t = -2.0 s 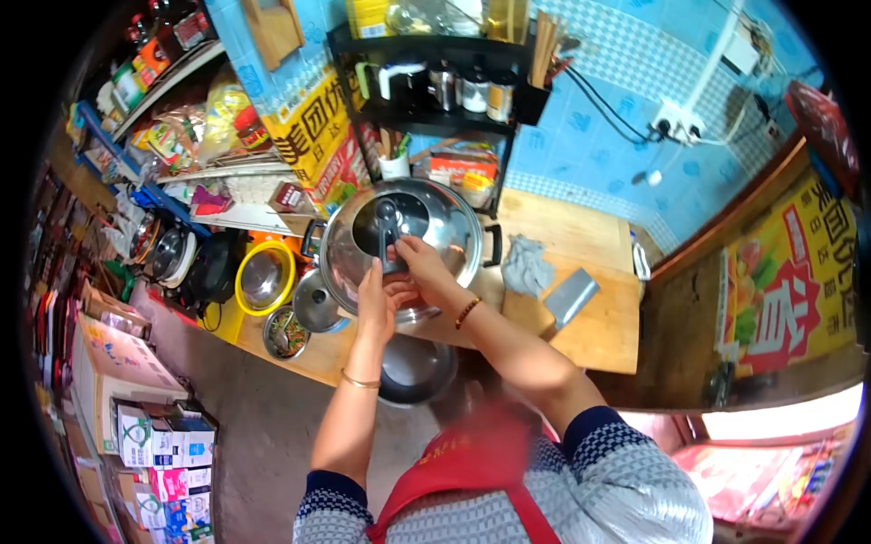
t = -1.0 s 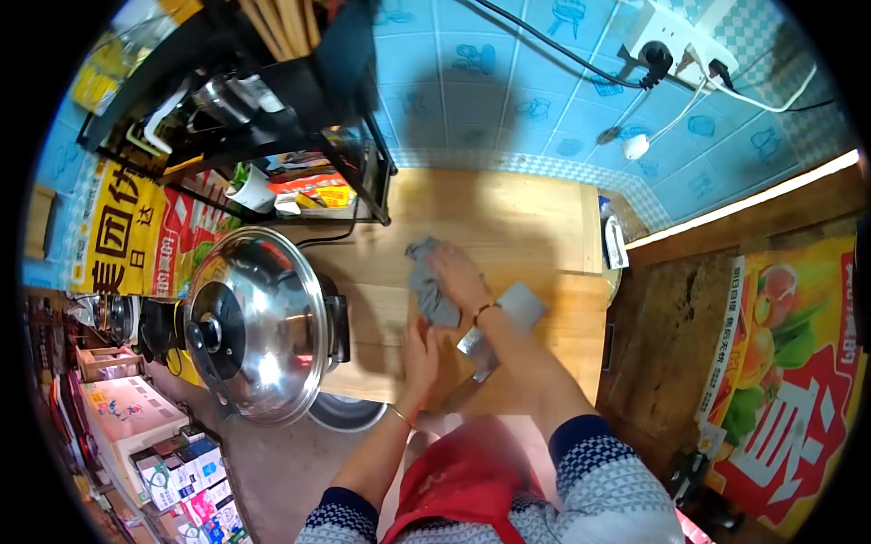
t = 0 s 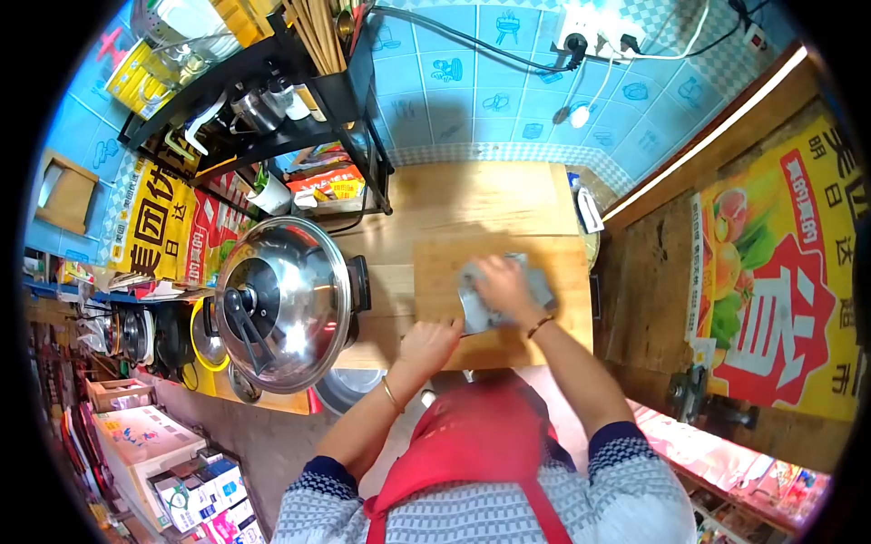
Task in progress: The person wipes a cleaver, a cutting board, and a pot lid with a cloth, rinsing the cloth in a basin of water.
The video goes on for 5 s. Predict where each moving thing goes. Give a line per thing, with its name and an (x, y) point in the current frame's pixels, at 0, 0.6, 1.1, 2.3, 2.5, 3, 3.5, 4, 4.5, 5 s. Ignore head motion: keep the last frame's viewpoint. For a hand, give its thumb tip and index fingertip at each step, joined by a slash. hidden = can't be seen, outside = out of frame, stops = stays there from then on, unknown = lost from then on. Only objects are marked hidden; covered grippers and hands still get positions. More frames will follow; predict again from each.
grey-blue cloth: (514, 283) (521, 338) (657, 276) (548, 343) (530, 297) (533, 205) (519, 184) (406, 184) (397, 234) (409, 285)
steel cleaver: (486, 305) (524, 255) (508, 287) (479, 372) (441, 376) (440, 336) (457, 238) (447, 249) (444, 262) (439, 284)
left hand: (454, 341)/(450, 330) (475, 374)/(465, 368) (470, 421)/(462, 411) (418, 419)/(407, 414) (406, 431)/(393, 423) (425, 386)/(405, 382) (444, 292)/(432, 284) (435, 310)/(420, 301) (428, 329)/(410, 321) (422, 355)/(405, 344)
right hand: (475, 282)/(473, 258) (459, 344)/(452, 308) (679, 246)/(693, 223) (539, 306)/(541, 286) (528, 269)/(528, 268) (526, 203)/(540, 188) (521, 177)/(514, 164) (409, 191)/(402, 177) (384, 256)/(369, 254) (378, 300)/(376, 285)

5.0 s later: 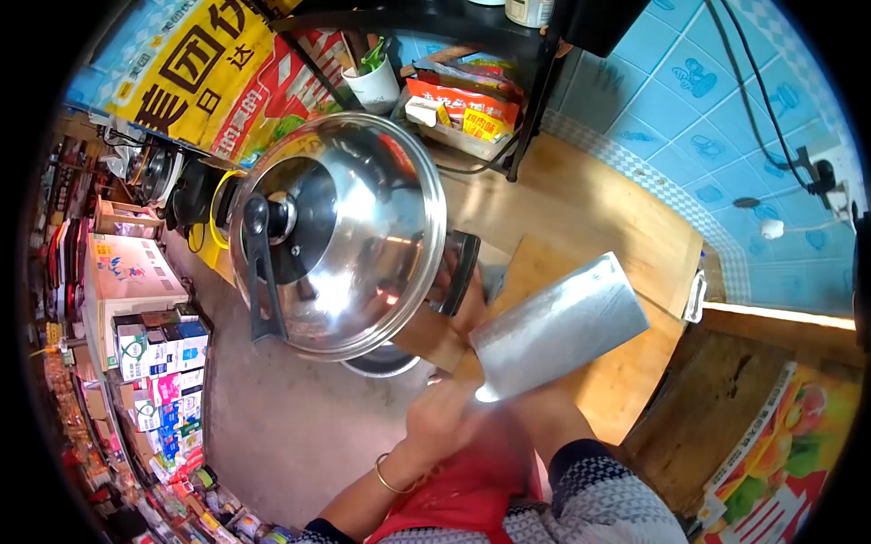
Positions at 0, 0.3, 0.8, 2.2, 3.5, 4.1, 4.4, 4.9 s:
grey-blue cloth: (490, 276) (494, 283) hidden (616, 304) (582, 280) (650, 371) (533, 322) (590, 364)
steel cleaver: (554, 329) (538, 336) (479, 314) (464, 280) stops
left hand: (487, 405)/(475, 386) (469, 410)/(457, 387) (440, 380)/(428, 366) (497, 347)/(489, 320) (496, 350)/(488, 321) (488, 346)/(481, 319) (489, 348)/(479, 317) (459, 332)/(469, 307)
right hand: (445, 273)/(451, 253) (443, 260)/(448, 245) (409, 372)/(407, 356) (617, 318)/(619, 301) (566, 297)/(568, 277) (646, 376)/(661, 361) (511, 344)/(513, 324) (575, 374)/(584, 355)

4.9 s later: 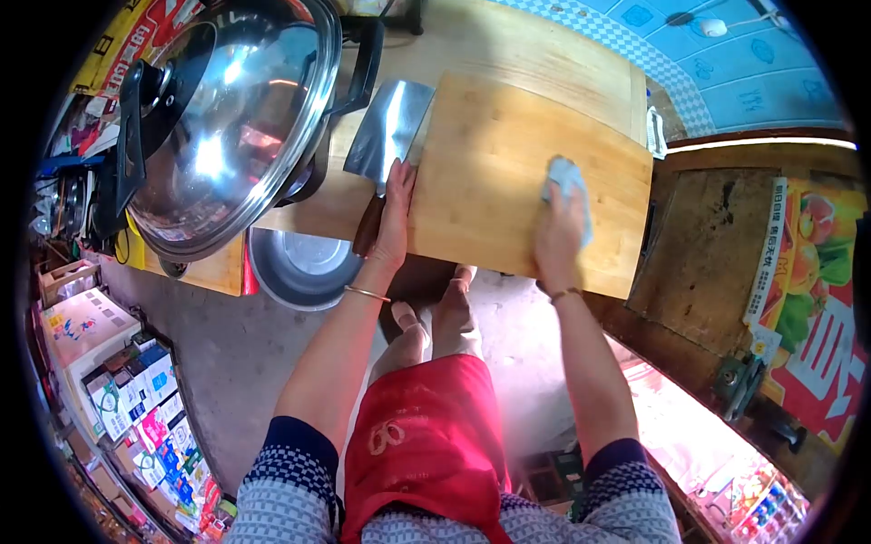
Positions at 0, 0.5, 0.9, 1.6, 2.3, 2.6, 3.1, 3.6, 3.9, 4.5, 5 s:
grey-blue cloth: (566, 190) (458, 265) (485, 121) (548, 115) (609, 143) (593, 255) (637, 188) (494, 242) (472, 224) (613, 200) (676, 241)
wooden cutting board: (525, 182) (525, 182) (525, 182) (525, 182) (525, 182) (525, 182) (525, 182) (525, 182) (525, 182) (525, 182) (552, 189)
left hand: (392, 177)/(399, 157) (409, 152)/(418, 131) (438, 171)/(419, 137) (462, 183)/(443, 142) (476, 196)/(470, 155) unknown
right hand: (552, 209)/(556, 181) (467, 280)/(452, 258) (454, 96)/(460, 73) (547, 104)/(549, 84) (610, 138)/(618, 120) (590, 260)/(593, 236) (635, 201)/(638, 177) (444, 263)/(436, 240) (476, 240)/(470, 218) (597, 200)/(612, 173) (687, 229)/(680, 221)

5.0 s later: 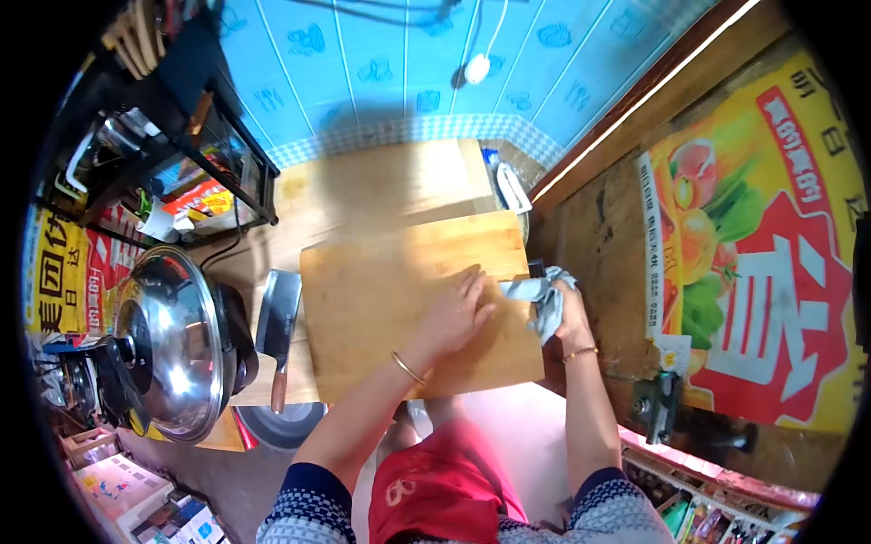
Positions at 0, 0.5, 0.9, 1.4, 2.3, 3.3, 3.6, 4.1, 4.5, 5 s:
grey-blue cloth: (544, 298) (409, 423) (171, 377) (254, 175) (375, 254) (295, 395) (306, 379) (371, 275) (303, 253) (438, 245)
wooden cutting board: (419, 307) (326, 373) (307, 352) (271, 334) (272, 300) (278, 320) (276, 311) (255, 306) (280, 352) (258, 334)
left hand: (490, 307)/(477, 275) outside/(228, 347) (243, 409)/(238, 338) (182, 336)/(154, 240) (169, 322)/(145, 240) (177, 310)/(187, 248) (161, 310)/(168, 245) (144, 320)/(143, 245) (186, 485)/(150, 424) (183, 513)/(145, 464)
right hand: (550, 281)/(542, 276) (390, 384)/(351, 304) (162, 375)/(122, 316) (253, 129)/(250, 90) (363, 247)/(366, 227) (264, 430)/(285, 371) (290, 413)/(300, 356) (366, 264)/(383, 246) (321, 272)/(303, 176) (433, 237)/(422, 230)

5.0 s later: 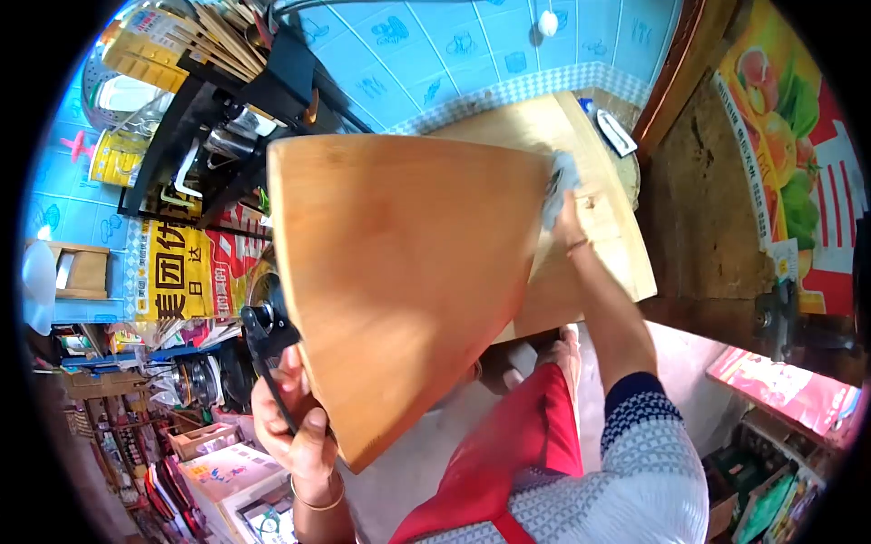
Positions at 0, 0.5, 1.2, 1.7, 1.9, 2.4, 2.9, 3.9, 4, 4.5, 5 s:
grey-blue cloth: (559, 186) (508, 317) (651, 355) (744, 163) (682, 124) (449, 121) (463, 127) (453, 50) (484, 24) outside (570, 18)
wooden cutting board: (406, 272) (401, 300) (538, 352) (533, 232) (501, 182) (474, 183) (443, 172) (477, 156) (480, 149) (468, 76) (459, 73)
left hand: (318, 420)/(285, 376) (326, 405)/(280, 341) (560, 409)/(503, 330) (490, 221)/(477, 187) (494, 167)/(481, 160) (511, 173)/(511, 162) (506, 175)/(505, 162) (503, 166)/(505, 157) (496, 139)/(496, 131) (461, 38)/(456, 35) (422, 72)/(411, 62)
right hand: (554, 179)/(542, 176) (500, 323)/(504, 303) (653, 392)/(694, 251) (741, 162)/(702, 83) (708, 139)/(662, 99) (443, 122)/(433, 109) (478, 138)/(460, 124) (473, 55)/(457, 56) (501, 37)/(480, 37) outside (578, 18)/(560, 2)

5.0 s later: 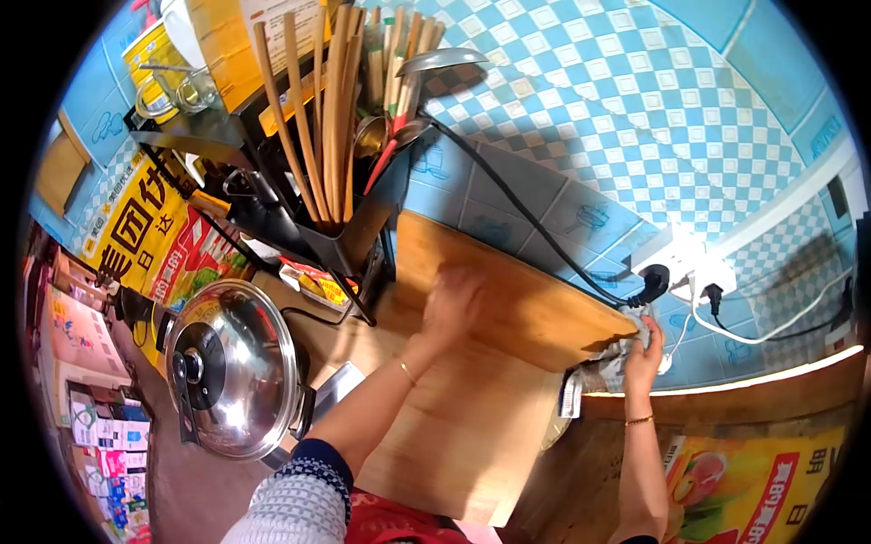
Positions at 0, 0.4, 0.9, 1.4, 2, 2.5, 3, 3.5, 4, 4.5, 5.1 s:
grey-blue cloth: (630, 340) (606, 349) (600, 348) (565, 374) (476, 368) (453, 346) (502, 420) (487, 471) (463, 496) (353, 337) (353, 446)
steel cleaver: (333, 392) (333, 392) (333, 392) (333, 392) (333, 392) (333, 392) (333, 392) (339, 467) (325, 450) (296, 440) (226, 504)
wooden cutting board: (506, 296) (495, 293) (493, 292) (493, 285) stops
left hand: (479, 294)/(480, 278) (440, 281)/(436, 271) (437, 300)/(428, 299) (424, 283)/(387, 273) (390, 388)/(375, 365) (383, 399)/(382, 378) (351, 442)/(351, 423) (315, 456)/(309, 435) (319, 447)/(310, 434) (296, 505)/(290, 494) (280, 529)/(271, 519)
right hand: (635, 345)/(638, 320) (624, 337)/(637, 321) (616, 330)/(632, 320) (568, 347)/(585, 345) (469, 363)/(484, 346) (436, 351)/(436, 329) (487, 409)/(503, 393) (473, 465)/(491, 446) (441, 483)/(466, 477) (320, 347)/(315, 327) (329, 470)/(322, 450)

